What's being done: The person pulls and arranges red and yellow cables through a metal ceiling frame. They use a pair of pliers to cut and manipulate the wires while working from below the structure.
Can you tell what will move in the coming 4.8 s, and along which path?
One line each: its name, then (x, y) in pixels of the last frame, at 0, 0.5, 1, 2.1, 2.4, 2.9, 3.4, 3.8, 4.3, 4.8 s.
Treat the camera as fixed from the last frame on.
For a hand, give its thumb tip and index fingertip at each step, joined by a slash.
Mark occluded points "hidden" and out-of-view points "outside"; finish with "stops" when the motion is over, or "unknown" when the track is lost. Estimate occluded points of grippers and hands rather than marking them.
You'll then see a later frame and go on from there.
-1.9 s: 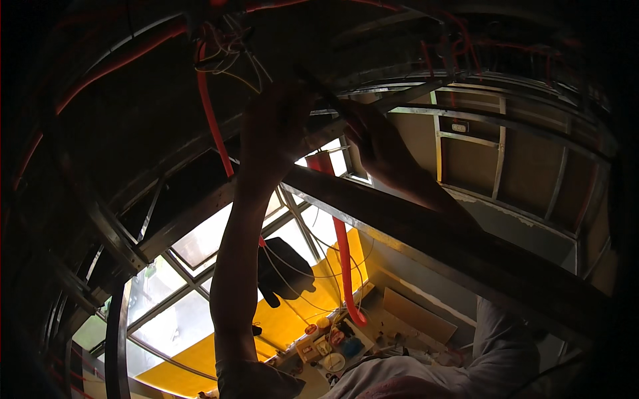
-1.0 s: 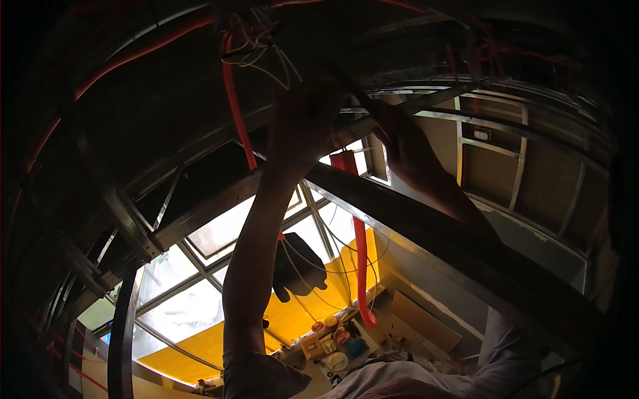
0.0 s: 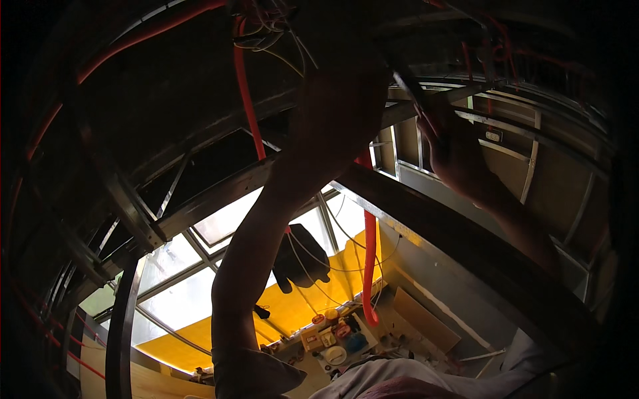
red-handled pliers: (414, 98) (372, 77) (397, 114) (406, 102) (400, 117) (453, 87) (452, 90) (463, 120) (508, 167) (560, 166)
twisted yellow and white wire pair: (304, 68) (326, 102) (305, 71) (316, 78) (313, 77) (307, 72) (317, 80) (331, 97) (351, 104) (351, 104)
left hand: (375, 92)/(378, 85) (338, 58)/(342, 47) (356, 110)/(360, 92) (408, 106)/(383, 101) (397, 106)/(380, 99) (355, 94)/(353, 77) (368, 109)/(372, 90) (363, 138)/(370, 123) (364, 205)/(400, 188) (311, 197)/(318, 185)
right hand: (418, 122)/(417, 107) (384, 91)/(384, 75) (408, 137)/(405, 139) (421, 132)/(414, 121) (402, 127)/(393, 123) (477, 108)/(468, 86) (493, 108)/(475, 75) (491, 129)/(482, 107) (525, 156)/(523, 145) (568, 179)/(567, 177)

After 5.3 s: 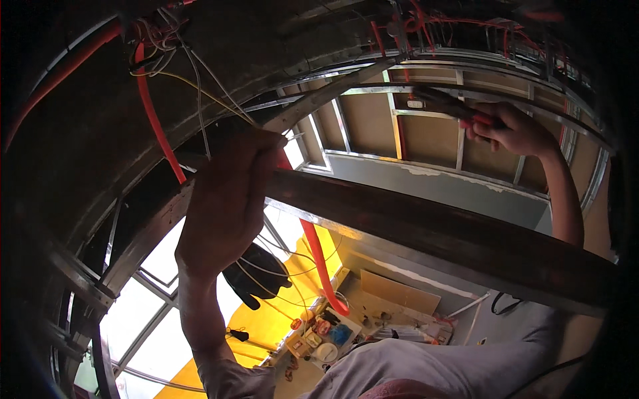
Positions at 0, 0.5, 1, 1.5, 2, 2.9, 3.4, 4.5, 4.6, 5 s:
red-handled pliers: (457, 110) (385, 125) (374, 129) (396, 132) (385, 141) (362, 132) (374, 104) (443, 86) (446, 87) (455, 86)
twisted yellow and white wire pair: (238, 112) (232, 111) (230, 112) (229, 109) (233, 112) (230, 112) (238, 102) (216, 99) stops
long yellow wire: hidden hidden hidden hidden hidden hidden hidden (169, 240) (169, 240) (145, 198)
left hand: (270, 161)/(279, 144) (274, 158)/(283, 143) (271, 159)/(280, 147) (264, 161)/(278, 138) (263, 160)/(281, 139) (263, 157)/(279, 138) (264, 156)/(267, 140) (138, 95)/(135, 96) (137, 88)/(135, 88) (149, 58)/(150, 42)
right hand: (477, 126)/(469, 115) (418, 132)/(409, 137) (413, 134)/(401, 129) (427, 140)/(413, 144) (417, 147)/(403, 143) (399, 142)/(384, 133) (412, 93)/(391, 69) (471, 104)/(462, 83) (474, 107)/(465, 85) (449, 74)/(448, 50)

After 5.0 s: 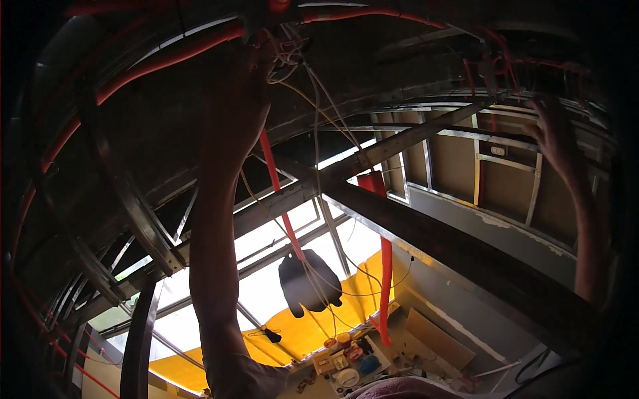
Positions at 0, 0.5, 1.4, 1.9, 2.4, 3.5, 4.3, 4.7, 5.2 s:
long yellow wire: (252, 195) (252, 191) (241, 198) (233, 244) (219, 228) (211, 216) (219, 224) (225, 234) (222, 224)
left hand: (268, 68)/(268, 53) (251, 75)/(252, 67) (252, 79)/(252, 69) (268, 72)/(271, 66) (257, 76)/(271, 71) (261, 75)/(266, 69) (278, 72)/(276, 73) (272, 74)/(268, 73) (266, 75)/(264, 79)
right hand: (529, 128)/(530, 103) (283, 74)/(289, 48) (292, 58)/(297, 44) (287, 67)/(294, 50) (284, 79)/(294, 70) (280, 74)/(285, 70) (283, 73)/(287, 73) (277, 76)/(286, 74) (276, 78)/(280, 74)

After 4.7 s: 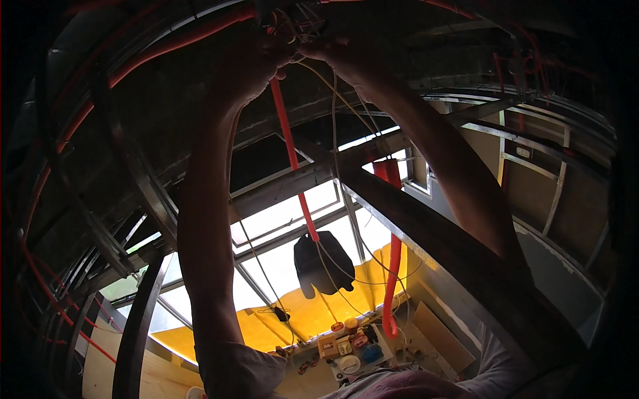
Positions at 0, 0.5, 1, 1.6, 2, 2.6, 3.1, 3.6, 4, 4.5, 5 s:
long yellow wire: (237, 211) (235, 202) (239, 194) (246, 200) (266, 224) (273, 230) (272, 224) (277, 221) (281, 213) stops
left hand: (294, 51)/(291, 51) (288, 53)/(286, 56) (285, 56)/(288, 53) (288, 55)/(292, 50) (288, 62)/(286, 49) (288, 72)/(291, 60) (294, 59)/(281, 52) (296, 55)/(286, 56) (295, 50)/(287, 55) (299, 53)/(292, 58) (295, 56)/(290, 55)
right hand: (299, 53)/(310, 53) (298, 56)/(304, 52) (296, 54)/(300, 48) (302, 55)/(312, 51) (301, 56)/(313, 54) (295, 42)/(305, 42) (287, 57)/(297, 54) (299, 50)/(284, 39) (296, 52)/(286, 37) (296, 40)/(298, 32) (288, 36)/(293, 27)

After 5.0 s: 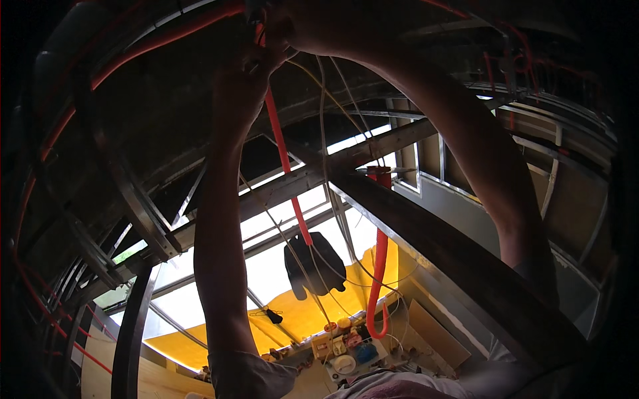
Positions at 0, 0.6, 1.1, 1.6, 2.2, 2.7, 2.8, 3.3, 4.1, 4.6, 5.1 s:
long yellow wire: (270, 216) (270, 218) (271, 216) (270, 221) (276, 220) (277, 215) (281, 215) (285, 216) (252, 190) (249, 191) (242, 194)
left hand: (280, 56)/(275, 56) (279, 64)/(277, 50) (268, 72)/(286, 50) (272, 68)/(281, 48) (276, 62)/(278, 49) (274, 59)/(270, 47) (273, 59)/(270, 46) (272, 57)/(271, 56) (274, 52)/(274, 47) (269, 57)/(273, 50) (263, 58)/(267, 50)
right hand: (272, 36)/(278, 27) (275, 28)/(286, 27) (270, 27)/(277, 28) (270, 47)/(266, 34) (285, 53)/(276, 35) (285, 54)/(279, 47) (287, 52)/(279, 45) (289, 51)/(280, 45) (282, 60)/(281, 50) (271, 57)/(276, 53) (265, 62)/(276, 57)

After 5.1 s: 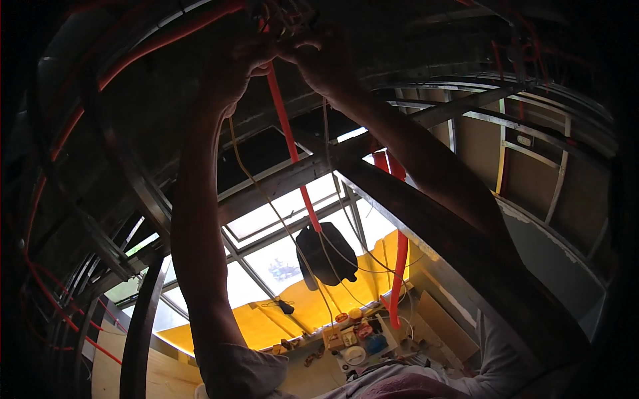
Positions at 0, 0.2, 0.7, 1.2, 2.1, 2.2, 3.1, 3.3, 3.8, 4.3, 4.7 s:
long yellow wire: (255, 183) (255, 183) (257, 182) (256, 187) (262, 183) (261, 184) (266, 188) (265, 183) (279, 241) (266, 179) (263, 180)
left hand: (272, 48)/(276, 41) (271, 48)/(276, 44) (275, 46)/(278, 44) (276, 54)/(279, 47) (278, 51)/(281, 44) (278, 49)/(282, 43) (280, 50)/(283, 43) (285, 46)/(287, 44) (293, 43)/(293, 41) (283, 43)/(283, 42) (278, 43)/(282, 40)
right hand: (274, 52)/(285, 47) (275, 50)/(282, 45) (283, 46)/(290, 41) (273, 42)/(284, 40) (287, 46)/(281, 31) (287, 46)/(278, 34) (286, 40)/(280, 29) (325, 20)/(317, 5) (550, 104)/(553, 95) (583, 164)/(579, 145) (583, 106)/(584, 96)

